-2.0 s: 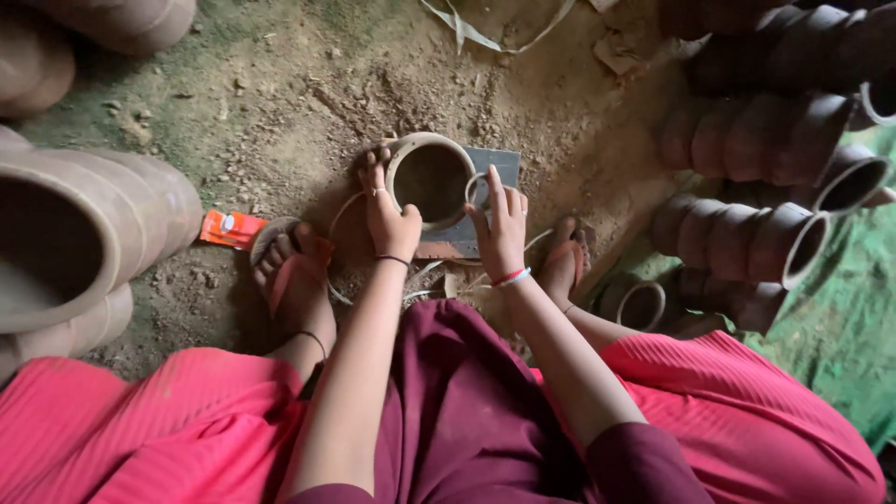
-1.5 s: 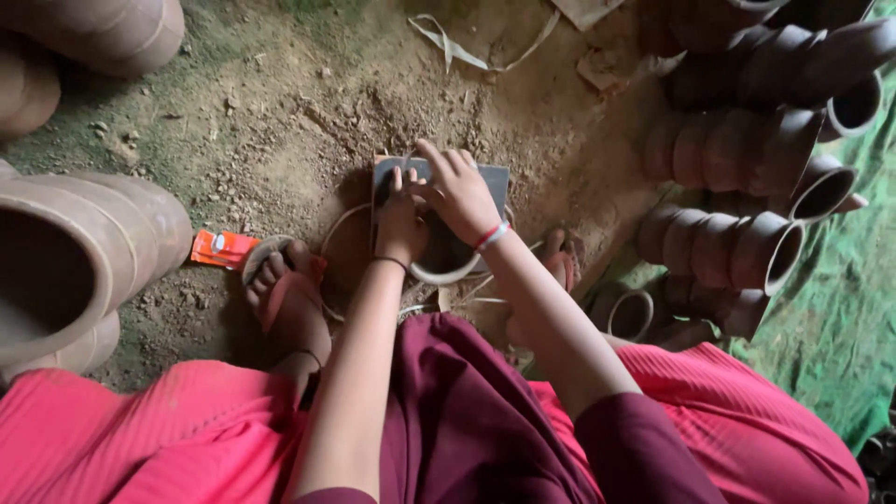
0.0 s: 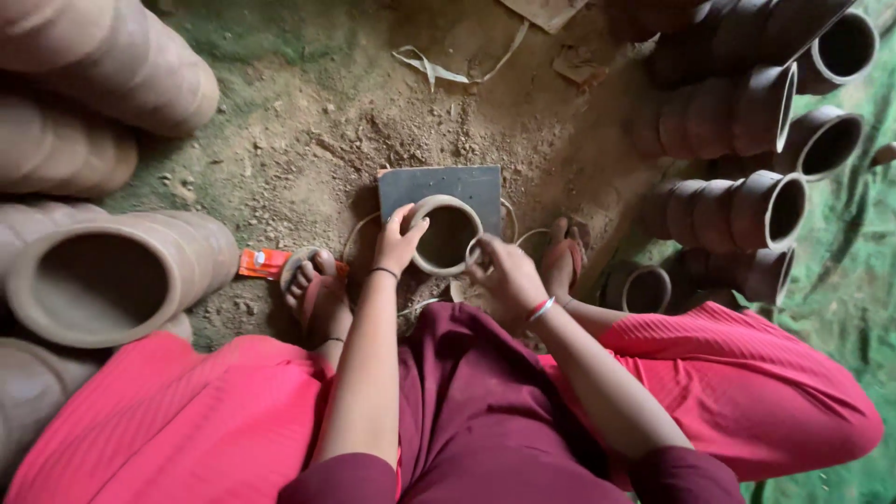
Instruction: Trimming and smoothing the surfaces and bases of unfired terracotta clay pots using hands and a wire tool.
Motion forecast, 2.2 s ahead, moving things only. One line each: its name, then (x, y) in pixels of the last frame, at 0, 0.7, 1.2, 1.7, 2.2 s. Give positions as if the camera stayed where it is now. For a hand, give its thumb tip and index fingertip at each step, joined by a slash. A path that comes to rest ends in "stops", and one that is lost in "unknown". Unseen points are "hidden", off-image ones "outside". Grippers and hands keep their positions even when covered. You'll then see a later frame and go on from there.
clay pot: (444, 235) (427, 231) (418, 255) (485, 232) (460, 248)
metal ring scraper: (479, 256) (500, 226) (570, 205) hidden hidden
left hand: (416, 222)/(409, 206) (375, 207)/(370, 203) (426, 289)/(426, 286) (422, 213)/(460, 196) (402, 238)/(429, 229)
right hand: (470, 274)/(476, 243) (506, 245)/(508, 235) (555, 221)/(575, 170) (564, 198)/(517, 195) (530, 231)/(494, 232)

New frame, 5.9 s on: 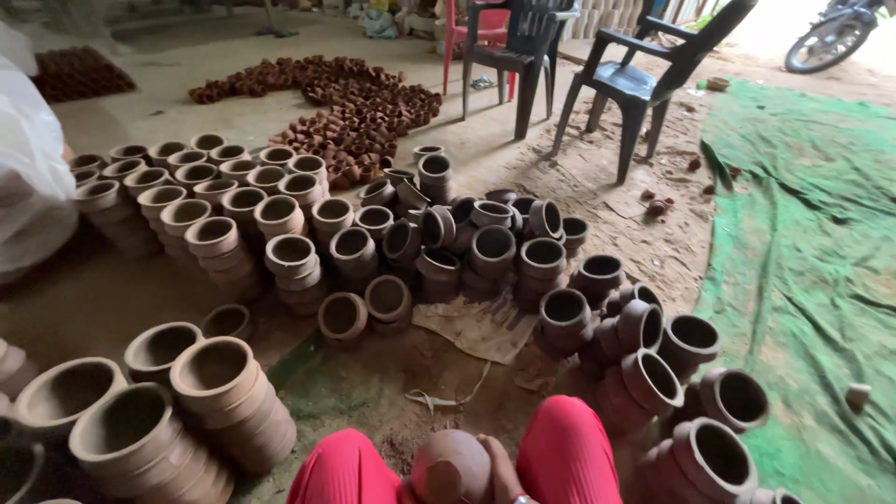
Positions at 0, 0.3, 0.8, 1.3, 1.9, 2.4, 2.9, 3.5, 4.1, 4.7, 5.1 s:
clay pot: (451, 468) (485, 398) (441, 361) (419, 351) (432, 365) (442, 393) (429, 390) (437, 378) (422, 377) stops
metal ring scraper: hidden (511, 336) (464, 368) (441, 364) (452, 410) (467, 431) (469, 422) (478, 362) (437, 392) (442, 396) (454, 429)
left hand: (434, 490)/(451, 486) (437, 371)/(443, 379) (431, 345)/(433, 370) (417, 342)/(425, 360) (404, 349)/(402, 385) (407, 362)/(408, 401) (387, 362)/(392, 401) (431, 375)/(429, 404) (413, 376)/(423, 405) (411, 378)/(418, 408) (392, 370)/(400, 406)
right hand: (492, 476)/(477, 463) (530, 335)/(508, 318) (454, 371)/(473, 336) (430, 366)/(440, 335) (435, 415)/(455, 380) (448, 434)/(471, 402) (459, 407)/(471, 384) (474, 364)/(482, 339) (432, 389)/(435, 361) (430, 394)/(438, 367) (433, 441)/(449, 395)

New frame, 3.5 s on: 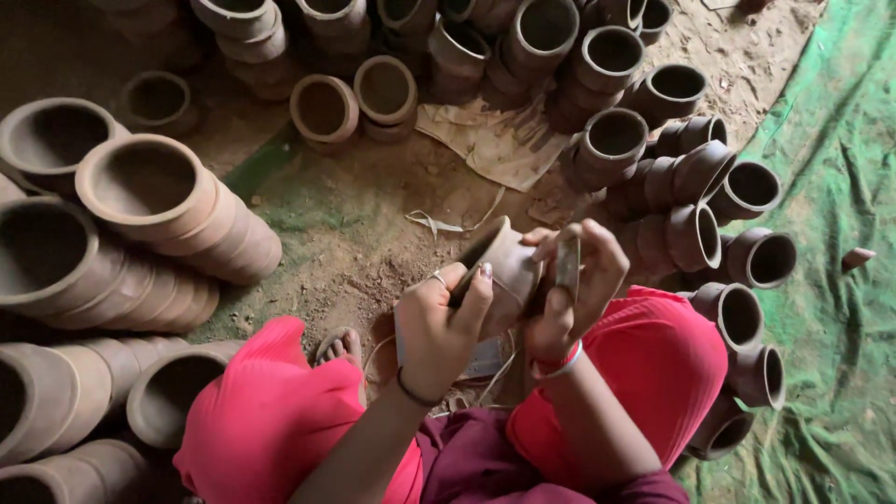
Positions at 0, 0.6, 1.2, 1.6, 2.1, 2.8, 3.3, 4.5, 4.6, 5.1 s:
clay pot: (494, 277) (472, 272) (464, 271) (468, 270) (473, 292) (479, 297) (461, 286) (452, 295) (450, 300) (458, 314)
metal ring scraper: (567, 269) (497, 304) (501, 306) (510, 347) (491, 339) (545, 258) hidden (508, 319) (508, 316) (539, 260)
left hand: (487, 271)/(474, 303) (459, 270)/(463, 302) (453, 269)/(455, 305) (422, 251)/(429, 296) (415, 253)/(420, 303) (459, 373)/(461, 286) (467, 345)/(486, 320) (461, 375)/(479, 308) (464, 379)/(481, 327) (450, 397)/(453, 331)
right hand: (561, 270)/(579, 233) (485, 290)/(503, 260) (480, 295)/(502, 266) (476, 353)/(509, 301) (453, 342)/(500, 306) (572, 277)/(550, 217) (520, 275)/(501, 237) (493, 333)/(492, 285) (492, 331)/(490, 284) (543, 272)/(540, 226)

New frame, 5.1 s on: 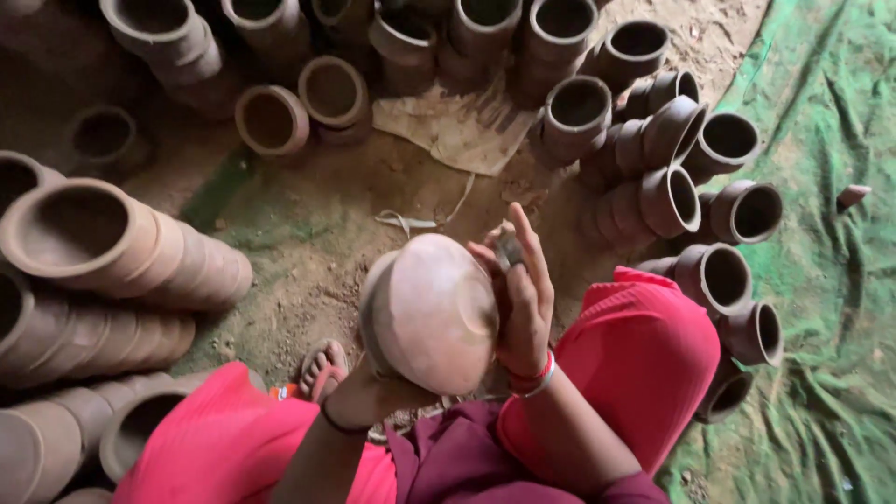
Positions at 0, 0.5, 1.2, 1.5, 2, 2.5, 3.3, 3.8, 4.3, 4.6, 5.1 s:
clay pot: (430, 312) (424, 309) (401, 291) (383, 264) (436, 301) (456, 275) (413, 281) (420, 280) (359, 256) (428, 292) (456, 290)
metal ring scraper: (507, 249) (501, 289) (467, 271) (479, 288) hidden hidden (456, 322) (450, 320) (433, 323) (458, 301) (497, 267)
left hand: (434, 395)/(431, 327) (422, 394)/(436, 327) (444, 359)/(441, 304) (419, 333)/(421, 303) (446, 377)/(462, 335) (411, 331)/(436, 298) (350, 260)/(387, 264) (367, 286)/(373, 273) (293, 367)/(340, 346) (355, 292)/(397, 311) (425, 298)/(405, 336)
right hand: (511, 261)/(505, 212) (487, 307)/(481, 256) (463, 284)/(458, 250) (483, 297)/(469, 259) (467, 293)/(455, 255) (524, 228)/(509, 190) (424, 342)/(447, 287) (417, 348)/(425, 300) (404, 351)/(426, 312) (412, 330)/(431, 304) (491, 246)/(466, 228)

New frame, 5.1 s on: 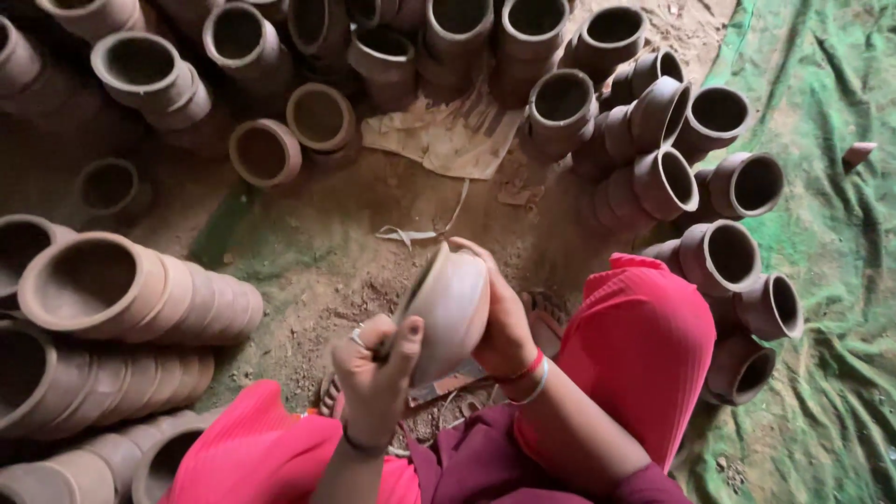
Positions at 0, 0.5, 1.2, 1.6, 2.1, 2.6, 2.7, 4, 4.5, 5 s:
clay pot: (444, 311) (440, 319) (464, 330) (442, 324) (453, 326) (424, 342) (416, 340) outside outside hidden
metal ring scraper: (477, 284) (509, 248) (504, 270) (489, 257) (478, 262) (446, 302) (453, 291) hidden hidden hidden
left hand: (409, 324)/(396, 363) (436, 311)/(417, 351) (461, 337)/(472, 351) (469, 343)/(466, 351) (451, 334)/(461, 348) (433, 321)/(440, 315) (426, 328)/(427, 315) outside outside (34, 383)/(10, 349)
right hand: (475, 262)/(449, 247) (533, 261)/(521, 218) (514, 285)/(491, 240) (508, 259)/(489, 230) (480, 275)/(459, 238) (450, 325)/(439, 268) (452, 315)/(441, 264) unknown

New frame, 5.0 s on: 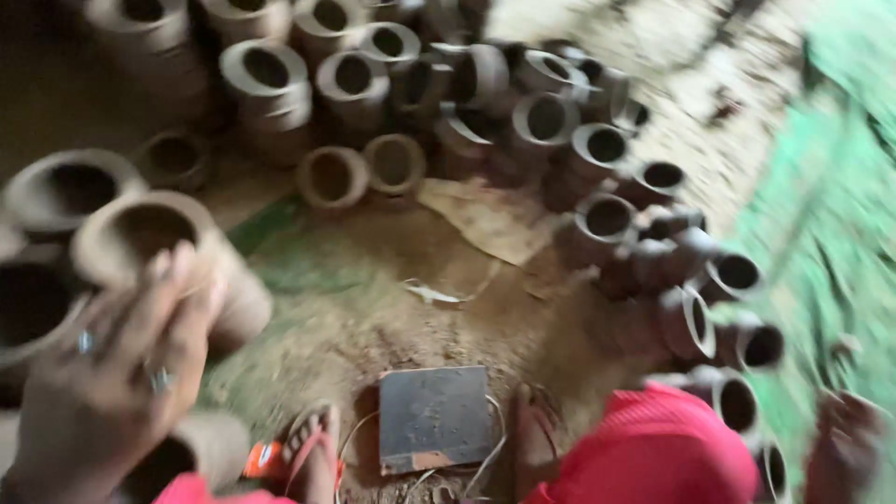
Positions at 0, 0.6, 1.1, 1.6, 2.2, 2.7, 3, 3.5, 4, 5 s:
metal ring scraper: hidden (687, 437) (769, 497) outside outside (589, 406) (577, 409) (516, 426) (540, 421) (552, 417)
clay pot: hidden outside outside outside (783, 454) (482, 382) (504, 411) (493, 450) (487, 437) (497, 424)
left hand: (183, 314)/(193, 276) (335, 371)/(366, 390) (377, 391)/(389, 331) (391, 385)/(400, 362) (587, 434)/(599, 405) (472, 423)/(439, 376) (476, 438)/(448, 389) (472, 451)/(476, 394) (472, 418)/(457, 370) (452, 424)/(426, 358)
right hand: (816, 424)/(812, 421) (667, 432)/(698, 431) (747, 474)/(791, 501) outside outside (591, 421)/(595, 381) (567, 421)/(573, 376) (507, 454)/(495, 397) (520, 430)/(529, 397) (547, 431)/(545, 388)

